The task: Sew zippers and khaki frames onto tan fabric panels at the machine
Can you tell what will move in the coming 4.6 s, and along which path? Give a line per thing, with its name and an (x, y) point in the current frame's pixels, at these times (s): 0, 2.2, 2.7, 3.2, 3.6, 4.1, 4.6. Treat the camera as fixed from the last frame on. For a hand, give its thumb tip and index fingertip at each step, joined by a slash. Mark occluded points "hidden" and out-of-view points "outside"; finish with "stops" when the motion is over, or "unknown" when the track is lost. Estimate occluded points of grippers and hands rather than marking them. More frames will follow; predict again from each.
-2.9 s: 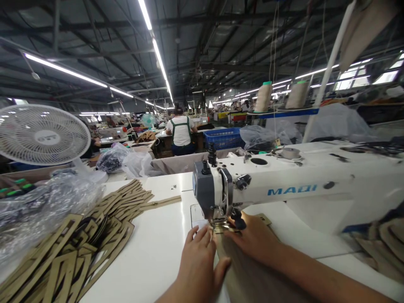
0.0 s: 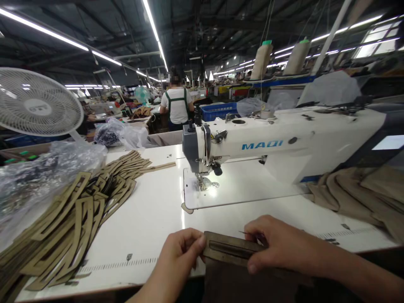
tan fabric panel with khaki frame and zipper: (243, 276) outside outside outside outside outside outside
small metal thread snips: (251, 236) hidden hidden outside outside (259, 287) (248, 288)
left hand: (212, 236)/(210, 252) outside outside unknown

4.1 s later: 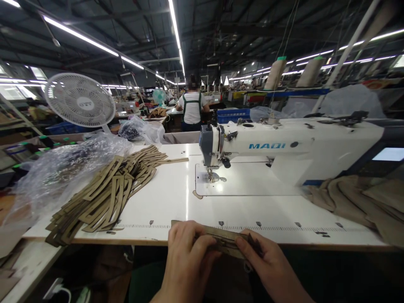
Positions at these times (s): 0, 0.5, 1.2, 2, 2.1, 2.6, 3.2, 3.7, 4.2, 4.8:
tan fabric panel with khaki frame and zipper: (226, 265) (224, 273) (224, 270) (224, 275) (224, 276) (224, 274) (224, 273) (222, 269) (223, 273) (237, 255)
small metal thread snips: (251, 244) (243, 242) (234, 248) (240, 254) (240, 255) (243, 252) (251, 253) (237, 248) (230, 251) (233, 250)
left hand: (210, 248)/(214, 246) (214, 247)/(216, 254) (222, 244)/(218, 259) (227, 251)/(219, 265) (228, 252)/(219, 266) (225, 247)/(217, 262) (225, 247)/(216, 262) (216, 231)/(213, 237) (208, 233)/(206, 242) (222, 260)/(218, 246)
right hand: (234, 237)/(237, 256) (234, 243)/(230, 237) (246, 250)/(239, 245) (244, 254)/(239, 256) (244, 255)/(240, 258) (247, 253)/(241, 254) (242, 247)/(242, 251) (218, 251)/(226, 251) (218, 252)/(213, 247) (216, 251)/(212, 234)

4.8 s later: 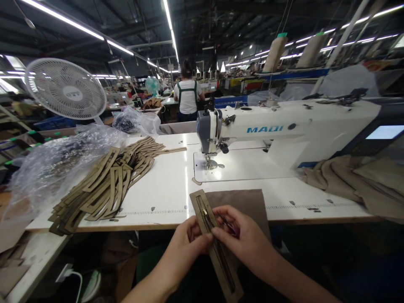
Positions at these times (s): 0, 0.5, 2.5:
tan fabric panel with khaki frame and zipper: (235, 231) (233, 224) (222, 229)
small metal thread snips: (231, 227) (228, 232) (220, 216)
left hand: (221, 236)/(217, 225) (196, 228)/(193, 222) (188, 253)/(196, 254)
right hand: (215, 229)/(211, 215) (214, 230)/(211, 221) (205, 225)/(212, 230)

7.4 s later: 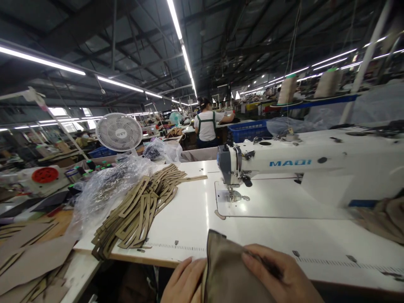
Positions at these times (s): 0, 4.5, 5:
plain tan fabric panel: hidden outside (310, 255)
small metal thread snips: (265, 264) outside (328, 225)
right hand: (244, 255)/(243, 273) outside (314, 222)/(320, 230)

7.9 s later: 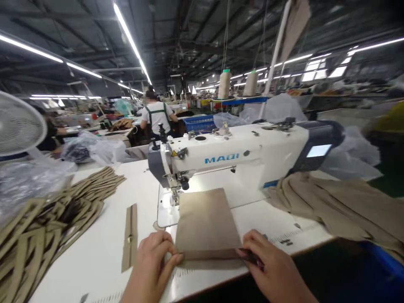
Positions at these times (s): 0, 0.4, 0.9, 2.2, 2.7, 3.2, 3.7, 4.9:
plain tan fabric panel: (207, 229) (207, 227) (226, 235) (214, 234) (214, 235) (211, 216) (209, 214) (212, 234)
khaki zipper: (130, 238) (130, 238) (130, 238) (147, 290) (161, 255) (187, 231) (188, 229) (187, 243)
small metal thread snips: (251, 258) (243, 250) hidden (200, 239) (198, 240) hidden hidden hidden
left hand: (177, 253)/(174, 260) (182, 252)/(190, 255) (205, 253)/(193, 222) (136, 285)/(153, 258) (156, 241)/(167, 222) (179, 228)/(185, 221) (178, 226)/(185, 218) (187, 268)/(186, 218)
right hand: (245, 252)/(245, 260) (257, 273)/(235, 260) unknown

